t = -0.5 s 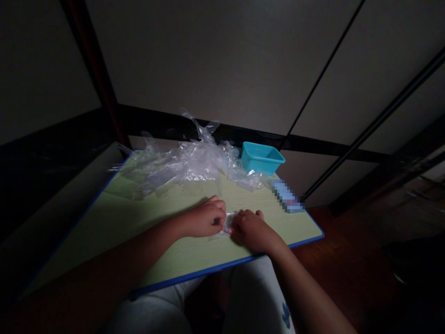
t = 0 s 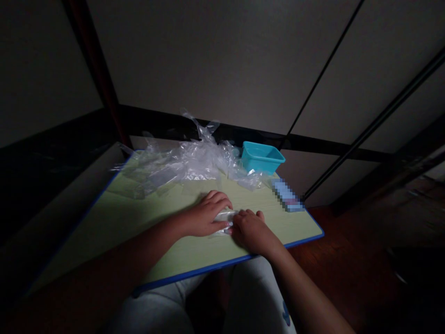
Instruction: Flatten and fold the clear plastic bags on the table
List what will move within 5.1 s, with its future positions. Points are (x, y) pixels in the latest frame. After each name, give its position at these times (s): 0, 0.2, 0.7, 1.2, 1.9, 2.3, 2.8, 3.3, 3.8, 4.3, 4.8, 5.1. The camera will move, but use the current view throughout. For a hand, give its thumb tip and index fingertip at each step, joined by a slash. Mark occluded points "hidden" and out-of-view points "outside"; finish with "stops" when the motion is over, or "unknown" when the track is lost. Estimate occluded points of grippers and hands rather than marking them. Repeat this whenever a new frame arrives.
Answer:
left hand: (227, 225)/(232, 211) (227, 226)/(237, 204) (222, 224)/(236, 203) (222, 223)/(235, 202) (222, 223)/(234, 204) (222, 224)/(233, 204) (222, 223)/(232, 206) (249, 265)/(257, 225) (245, 252)/(238, 211) (240, 268)/(235, 210) stops
right hand: (232, 230)/(235, 228) (231, 230)/(235, 228) (233, 249)/(237, 225) (225, 249)/(231, 222) (222, 244)/(227, 217) unknown

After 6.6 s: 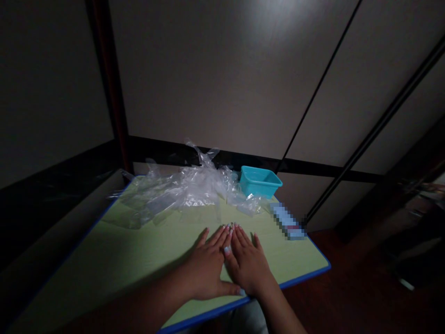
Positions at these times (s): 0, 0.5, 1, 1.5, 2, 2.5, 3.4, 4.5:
small folded clear plastic bag: (228, 245) (228, 244) (233, 248) (234, 249) (233, 249) (235, 247) (238, 242) (233, 245)
left hand: (242, 296)/(235, 235) (245, 292)/(237, 234) (235, 257)/(228, 224) (222, 249)/(229, 223) (222, 250)/(229, 227) unknown
right hand: (226, 250)/(230, 229) (230, 247)/(233, 228) (250, 234)/(245, 222) (275, 231)/(270, 228) (267, 225)/(259, 227) (254, 229)/(250, 229) (249, 243)/(248, 235) (246, 247)/(244, 231)

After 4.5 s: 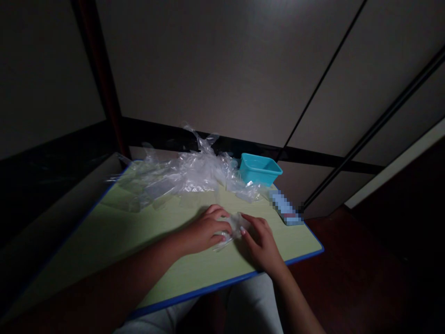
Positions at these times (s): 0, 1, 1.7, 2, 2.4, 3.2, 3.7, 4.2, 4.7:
left hand: (226, 239)/(232, 237) (223, 238)/(222, 228) (223, 238)/(226, 225) (224, 239)/(224, 226) stops
right hand: (243, 231)/(242, 216) (233, 247)/(231, 222) (234, 238)/(237, 218) (235, 239)/(237, 218) (236, 240)/(236, 217) (233, 246)/(232, 220) (235, 242)/(233, 223) (233, 245)/(235, 218) (232, 248)/(232, 218)

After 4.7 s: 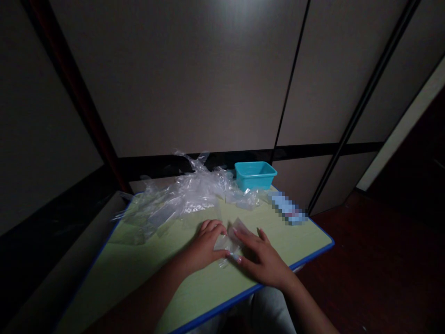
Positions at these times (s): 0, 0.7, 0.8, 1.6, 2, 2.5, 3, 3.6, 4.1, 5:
right hand: (238, 261)/(234, 230) (240, 262)/(236, 228) (239, 263)/(236, 228) (240, 256)/(232, 239) (240, 259)/(229, 237) (245, 250)/(235, 232) (240, 247)/(235, 223) (241, 252)/(237, 225) (236, 248)/(236, 216) (237, 252)/(246, 215)

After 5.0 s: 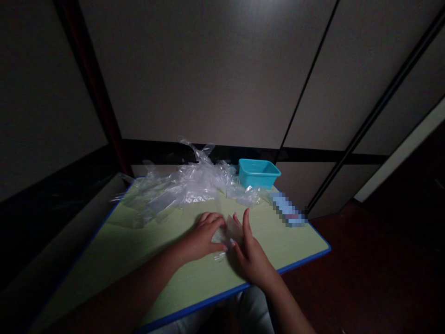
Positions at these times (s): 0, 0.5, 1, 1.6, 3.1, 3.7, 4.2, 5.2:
left hand: (225, 249)/(226, 230) (218, 244)/(225, 223) (226, 251)/(225, 225) (226, 249)/(225, 223) (221, 222)/(220, 229) (218, 219)/(217, 226) (218, 222)/(218, 226) (218, 226)/(216, 231)
right hand: (234, 246)/(248, 212) (224, 252)/(229, 217) (238, 253)/(231, 224) (238, 252)/(233, 223) (235, 247)/(231, 221) (232, 250)/(227, 223) (230, 250)/(227, 223) (227, 251)/(227, 224)

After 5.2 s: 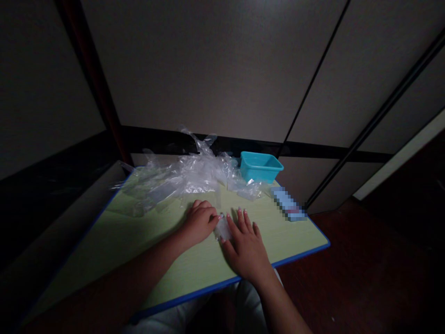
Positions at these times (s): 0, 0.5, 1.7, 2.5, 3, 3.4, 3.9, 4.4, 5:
right hand: (226, 242)/(227, 216) (236, 243)/(231, 236) (230, 250)/(224, 230) (232, 246)/(229, 242) (232, 245)/(230, 242) (235, 241)/(232, 241) (230, 244)/(230, 242) (223, 254)/(225, 224) (210, 275)/(216, 228)

